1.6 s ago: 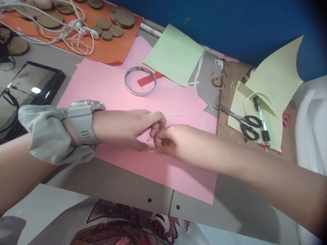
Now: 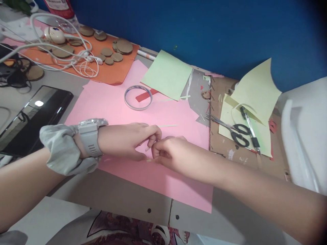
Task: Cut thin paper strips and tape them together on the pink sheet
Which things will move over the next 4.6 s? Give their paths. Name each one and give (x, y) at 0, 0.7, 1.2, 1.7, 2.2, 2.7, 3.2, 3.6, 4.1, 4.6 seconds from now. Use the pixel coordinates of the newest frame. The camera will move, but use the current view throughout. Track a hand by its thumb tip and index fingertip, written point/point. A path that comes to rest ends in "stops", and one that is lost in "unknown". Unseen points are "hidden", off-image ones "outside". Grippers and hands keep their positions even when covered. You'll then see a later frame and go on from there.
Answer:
right hand: (156, 157)/(164, 164) (156, 157)/(165, 165) (157, 157)/(164, 166) (160, 158)/(163, 166) (157, 157)/(157, 164) (160, 157)/(158, 164) (161, 157)/(160, 164) (160, 158)/(159, 164) (156, 157)/(157, 164) (155, 159)/(154, 163)

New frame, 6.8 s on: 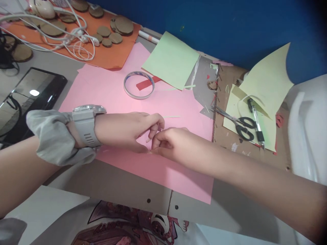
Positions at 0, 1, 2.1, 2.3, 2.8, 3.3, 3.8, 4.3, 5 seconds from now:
left hand: (146, 146)/(160, 134) (143, 146)/(162, 133) (150, 149)/(171, 122) (149, 149)/(173, 122) (151, 145)/(172, 122) (151, 147)/(171, 124) stops
right hand: (159, 148)/(158, 155) (159, 148)/(158, 156) (162, 151)/(159, 154) (161, 151)/(159, 156) (159, 149)/(157, 156) (160, 149)/(158, 157) (157, 151)/(152, 158) (158, 149)/(156, 155) (159, 150)/(157, 156)

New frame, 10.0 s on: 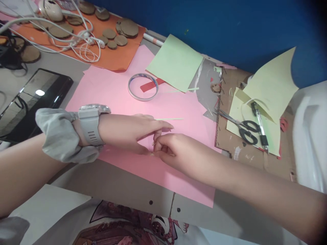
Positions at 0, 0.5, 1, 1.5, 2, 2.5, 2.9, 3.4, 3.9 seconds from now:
thin pale yellow paper strip: (152, 154) (152, 154) (152, 154) (152, 154) (152, 154) (152, 155) (161, 153) (174, 149) (179, 149)
left hand: (150, 150)/(172, 127) (151, 150)/(172, 128) (150, 148)/(173, 129) (149, 143)/(173, 128) (149, 149)/(173, 131) (147, 148)/(172, 132) (149, 152)/(169, 138) (149, 152)/(172, 134) (151, 154)/(173, 133)
right hand: (163, 152)/(162, 160) (162, 152)/(162, 160) (160, 152)/(162, 160) (162, 152)/(163, 159) (163, 153)/(161, 159) (160, 153)/(161, 159) (174, 149)/(171, 152) (194, 140)/(188, 143) (195, 141)/(188, 143)

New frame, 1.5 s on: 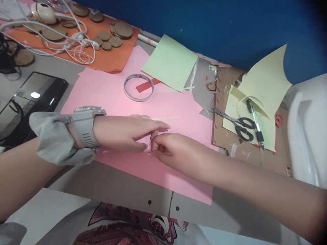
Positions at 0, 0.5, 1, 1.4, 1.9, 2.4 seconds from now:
thin pale yellow paper strip: (149, 154) (150, 153) (149, 154) (158, 152) (171, 149) (176, 148)
left hand: (146, 143)/(169, 128) (146, 149)/(170, 130) (144, 148)/(169, 131) (147, 152)/(166, 138) (146, 153)/(169, 133) (148, 154)/(170, 132)
right hand: (159, 152)/(161, 159) (160, 152)/(158, 158) (157, 152)/(158, 158) (170, 148)/(167, 151) (190, 139)/(185, 142) (191, 139)/(185, 142)

